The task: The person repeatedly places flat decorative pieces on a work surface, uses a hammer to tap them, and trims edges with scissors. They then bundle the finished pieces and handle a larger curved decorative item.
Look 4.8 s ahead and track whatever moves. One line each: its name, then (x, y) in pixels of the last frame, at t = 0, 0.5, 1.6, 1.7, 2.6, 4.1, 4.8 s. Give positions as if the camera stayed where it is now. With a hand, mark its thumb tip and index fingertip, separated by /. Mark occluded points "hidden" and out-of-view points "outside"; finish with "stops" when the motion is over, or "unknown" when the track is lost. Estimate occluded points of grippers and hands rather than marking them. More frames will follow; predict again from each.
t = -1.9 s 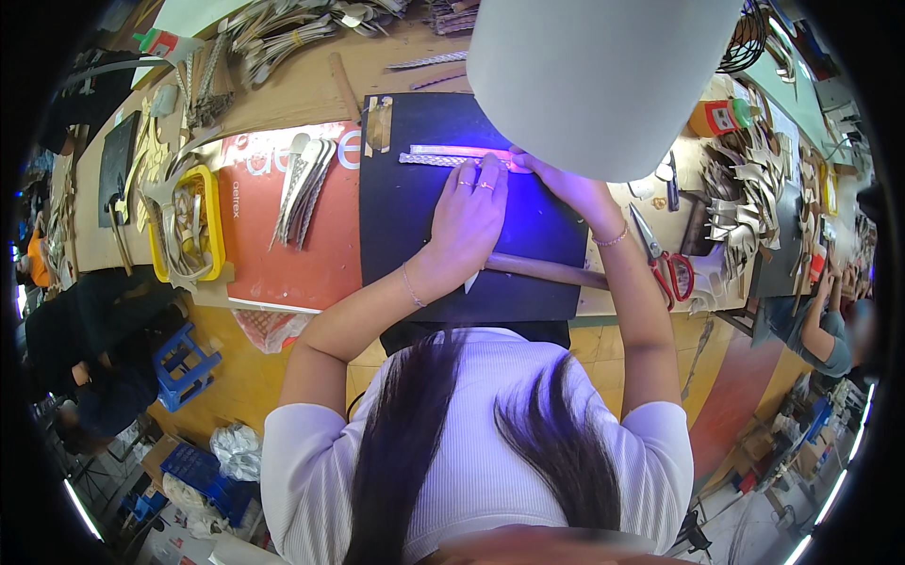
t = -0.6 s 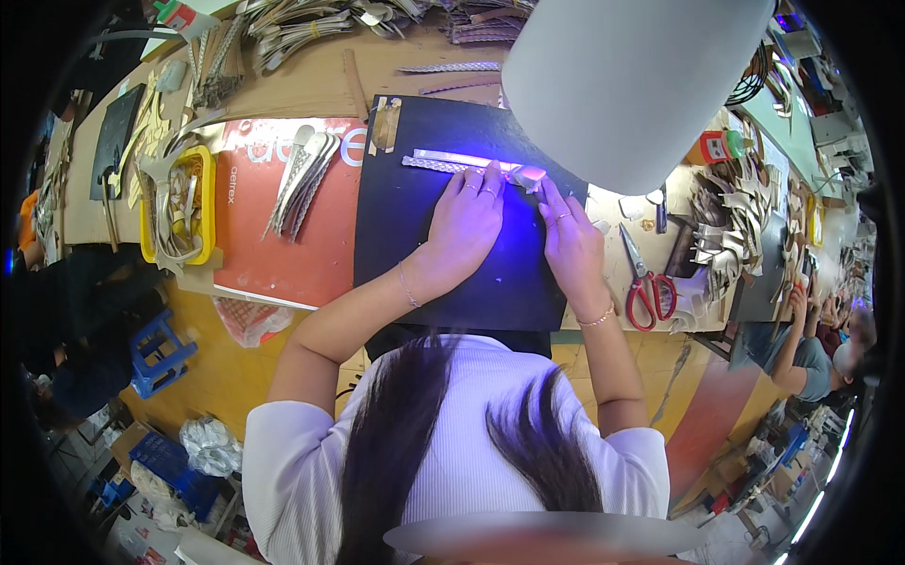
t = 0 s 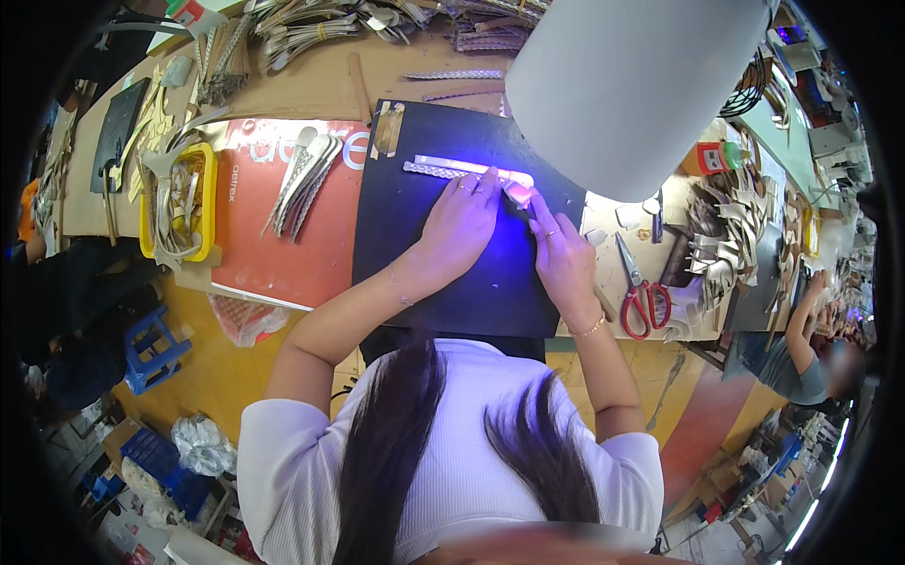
wooden-handled hammer: (537, 226) (554, 194) (528, 281) stops
leather strap with attached braided strip: (470, 169) (470, 171) (514, 241) (514, 247) (348, 192) hidden hidden
leather strap with rounded tab: hidden hidden hidden hidden hidden (586, 161) (552, 171)
left hand: (482, 214)/(492, 184) (483, 210)/(493, 181) (523, 234)/(526, 215) (521, 236)/(523, 216) (340, 165)/(350, 165) (466, 77)/(459, 63) (464, 127)/(460, 115)
right hand: (538, 226)/(536, 196) (560, 198)/(555, 163) (558, 221)/(537, 225) (555, 217)/(535, 225) (537, 218)/(532, 217) (589, 179)/(588, 173) (565, 179)/(558, 168)

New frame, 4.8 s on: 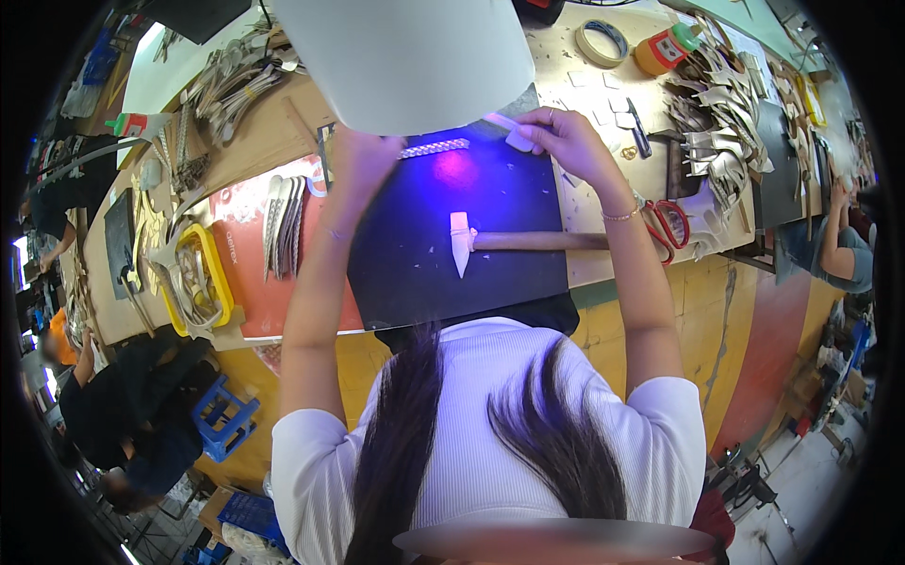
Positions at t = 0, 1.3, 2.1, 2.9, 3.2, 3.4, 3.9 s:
leather strap with rounded tab: (506, 126) (441, 173) (431, 178) (429, 176) (429, 176) (427, 177) (436, 173)
silver braided strip: (430, 150) (413, 180) (415, 186) (419, 184) (421, 183) (421, 184) (429, 181)
silver braided strip: (433, 145) (405, 154) stops
left hand: (403, 120)/(396, 110) (453, 219)/(450, 186) (469, 222)/(460, 182) (475, 218)/(472, 180) (474, 216)/(472, 181) (474, 216)/(470, 182) (445, 197)/(438, 174)
right hand: (521, 128)/(512, 121) (481, 164)/(480, 158) (483, 166)/(479, 155) (482, 167)/(482, 156) (483, 170)/(483, 158) (484, 192)/(480, 167) (483, 236)/(478, 166)

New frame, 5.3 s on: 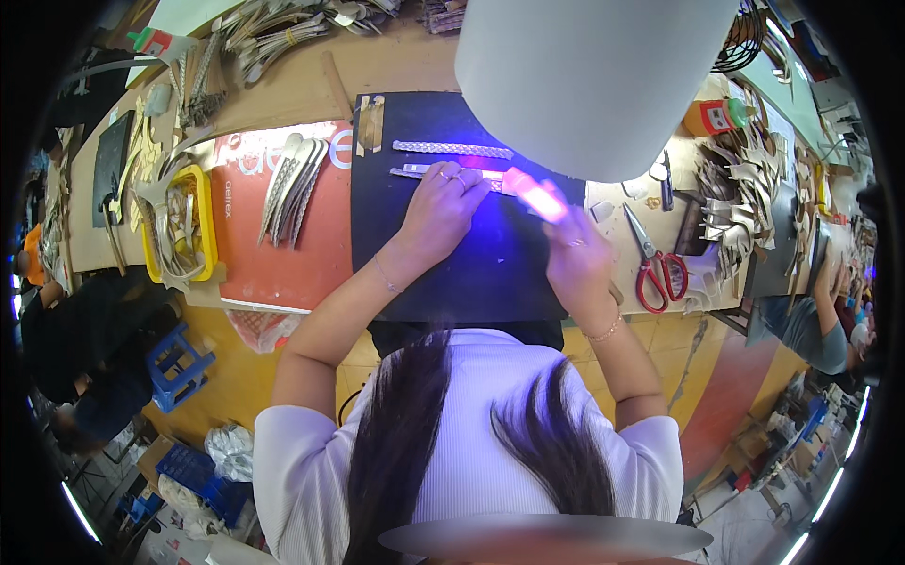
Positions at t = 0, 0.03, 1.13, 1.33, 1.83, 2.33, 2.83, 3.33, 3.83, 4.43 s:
wooden-handled hammer: (557, 223) (546, 225) (562, 204) (539, 235) (539, 269) stops
leather strap with rounded tab: (467, 172) (470, 173) (476, 168) (479, 169) (479, 181) (277, 169) hidden hidden hidden hidden
silver braided strip: (447, 179) (447, 178) (450, 172) (453, 172) (457, 185) (270, 182) hidden hidden hidden hidden
silver braided strip: (452, 148) (452, 148) (452, 148) (452, 148) (452, 148) (452, 148) (453, 143) (451, 152) (448, 165) (473, 162)
leather strap with rounded tab: hidden hidden hidden hidden hidden hidden hidden (454, 123) (456, 112) (472, 213)
left hand: (467, 200)/(484, 183) (467, 200)/(485, 183) (469, 194)/(487, 178) (477, 186)/(489, 168) (475, 187)/(470, 173) (278, 171)/(268, 159) (487, 180)/(493, 150) (482, 189)/(488, 161) (475, 196)/(482, 170) (461, 173)/(476, 165)
right hand: (538, 220)/(542, 182) (537, 220)/(537, 182) (541, 204)/(541, 165) (526, 234)/(522, 196) (536, 222)/(536, 206) (566, 66)/(568, 50) (574, 97)/(571, 81) (530, 131)/(533, 115) (552, 142)/(552, 131) (519, 203)/(520, 201)

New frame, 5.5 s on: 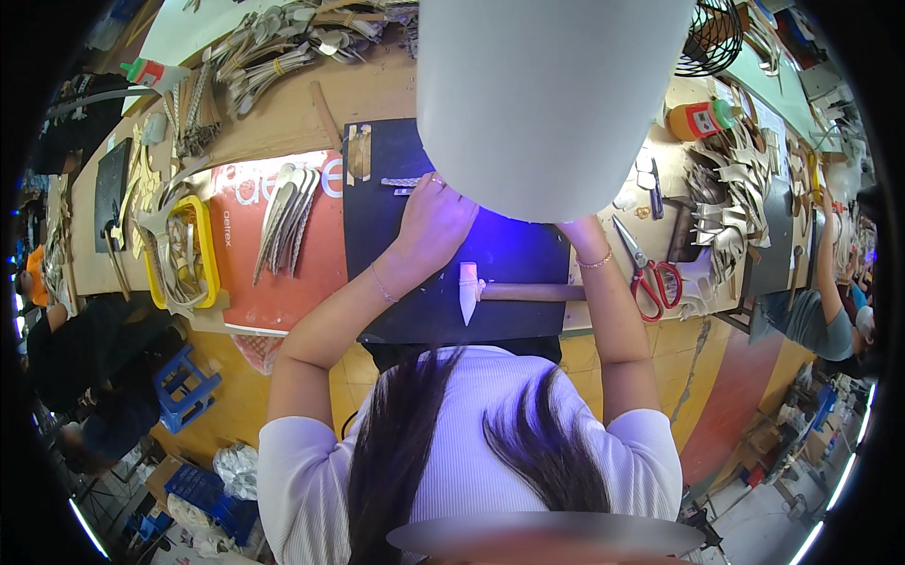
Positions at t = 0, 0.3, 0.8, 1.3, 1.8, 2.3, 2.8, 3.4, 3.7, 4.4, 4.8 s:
wooden-handled hammer: (529, 292) (529, 292) (529, 292) (529, 292) (543, 286) (561, 228) (557, 220) (554, 220) (552, 222) (557, 224) (565, 256)
silver braided strip: (410, 182) (409, 182) (424, 184) (431, 185) (427, 184) (427, 181) (426, 181) (426, 180) (426, 180) (428, 179) (465, 178)
leather strap with rounded tab: (407, 192) (406, 192) (420, 191) (425, 193) (450, 192) (456, 189) (455, 189) (458, 189) (458, 189) (464, 185) (475, 177)
left hand: (472, 202)/(474, 191) (471, 202)/(478, 189) (479, 214)/(481, 190) (483, 223)/(479, 201) (477, 204)/(476, 189) (482, 196)/(482, 179) (480, 197)/(481, 180) (481, 195)/(478, 186) (480, 195)/(477, 185) (478, 193)/(476, 184) (474, 187)/(472, 170)
right hand: (524, 177)/(521, 168) (519, 174)/(517, 164) (515, 186)/(516, 169) (515, 204)/(513, 187) (502, 297)/(501, 275) (533, 202)/(538, 178) (527, 196)/(531, 189) (526, 192)/(531, 193) (516, 196)/(523, 191) (524, 207)/(528, 174) (519, 247)/(521, 221)

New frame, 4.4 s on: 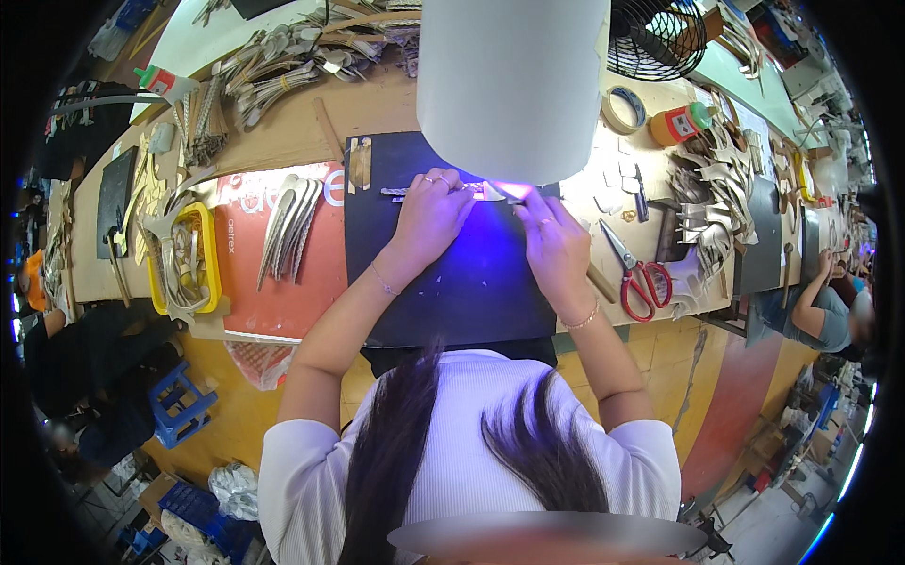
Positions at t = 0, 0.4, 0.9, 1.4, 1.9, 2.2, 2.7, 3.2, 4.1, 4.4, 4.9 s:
wooden-handled hammer: (544, 223) (553, 254) (550, 267) stops
red-handled scissors: (635, 273) (635, 273) (635, 273) (635, 273) (635, 273) (631, 273) (583, 312) (538, 307) (552, 286) (656, 275) (638, 289)
silver braided strip: (424, 191) (459, 189) (475, 263) (486, 263) (473, 270) (503, 273) (511, 276) (496, 281) (494, 280) (419, 276) (276, 244)
leather strap with rounded tab: (458, 195) (468, 187) (488, 232) (483, 223) (466, 233) (500, 234) (504, 235) (491, 237) (490, 237) (425, 228) (281, 213)
left hand: (471, 202)/(469, 194) (467, 197)/(465, 181) (492, 222)/(494, 196) (466, 208)/(482, 196) (454, 209)/(461, 208) (482, 208)/(494, 204) (492, 221)/(492, 207) (475, 213)/(470, 200) (479, 216)/(474, 201) (407, 202)/(398, 168) (285, 194)/(270, 183)
right hand: (514, 212)/(516, 180) (511, 251)/(511, 225) (515, 199)/(504, 202) (490, 229)/(501, 207) (621, 248)/(621, 229) (640, 296)/(649, 273) (567, 341)/(570, 305) (530, 347)/(528, 333) (532, 318)/(539, 314) (636, 285)/(656, 270) (637, 308)/(655, 300)

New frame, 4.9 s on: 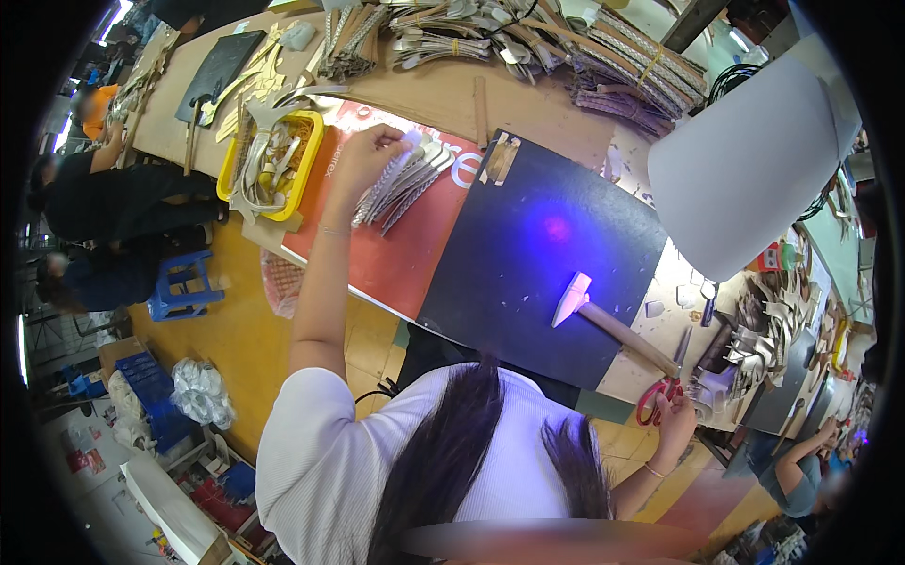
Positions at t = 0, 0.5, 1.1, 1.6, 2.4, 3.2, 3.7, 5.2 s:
bunch of finished braided straps: (407, 181) (420, 179) (387, 194) (395, 197) (519, 237) (570, 289) (565, 274) (539, 230)
rubber band: hidden hidden hidden hidden (700, 316) (709, 326) (610, 311) (620, 267)
left hand: (411, 148)/(398, 131) (419, 207)/(400, 179) (418, 196)/(403, 170) (422, 195)/(408, 190) (533, 250)/(531, 241) (591, 298)/(589, 295) (587, 290)/(584, 275) (564, 259)/(567, 254)
right hand: (660, 398)/(677, 398) (695, 368)/(703, 366) (593, 299)/(600, 291) (574, 296)/(580, 291) (697, 315)/(697, 314) (698, 324)/(704, 321) (611, 301)/(614, 287) (702, 326)/(677, 274)

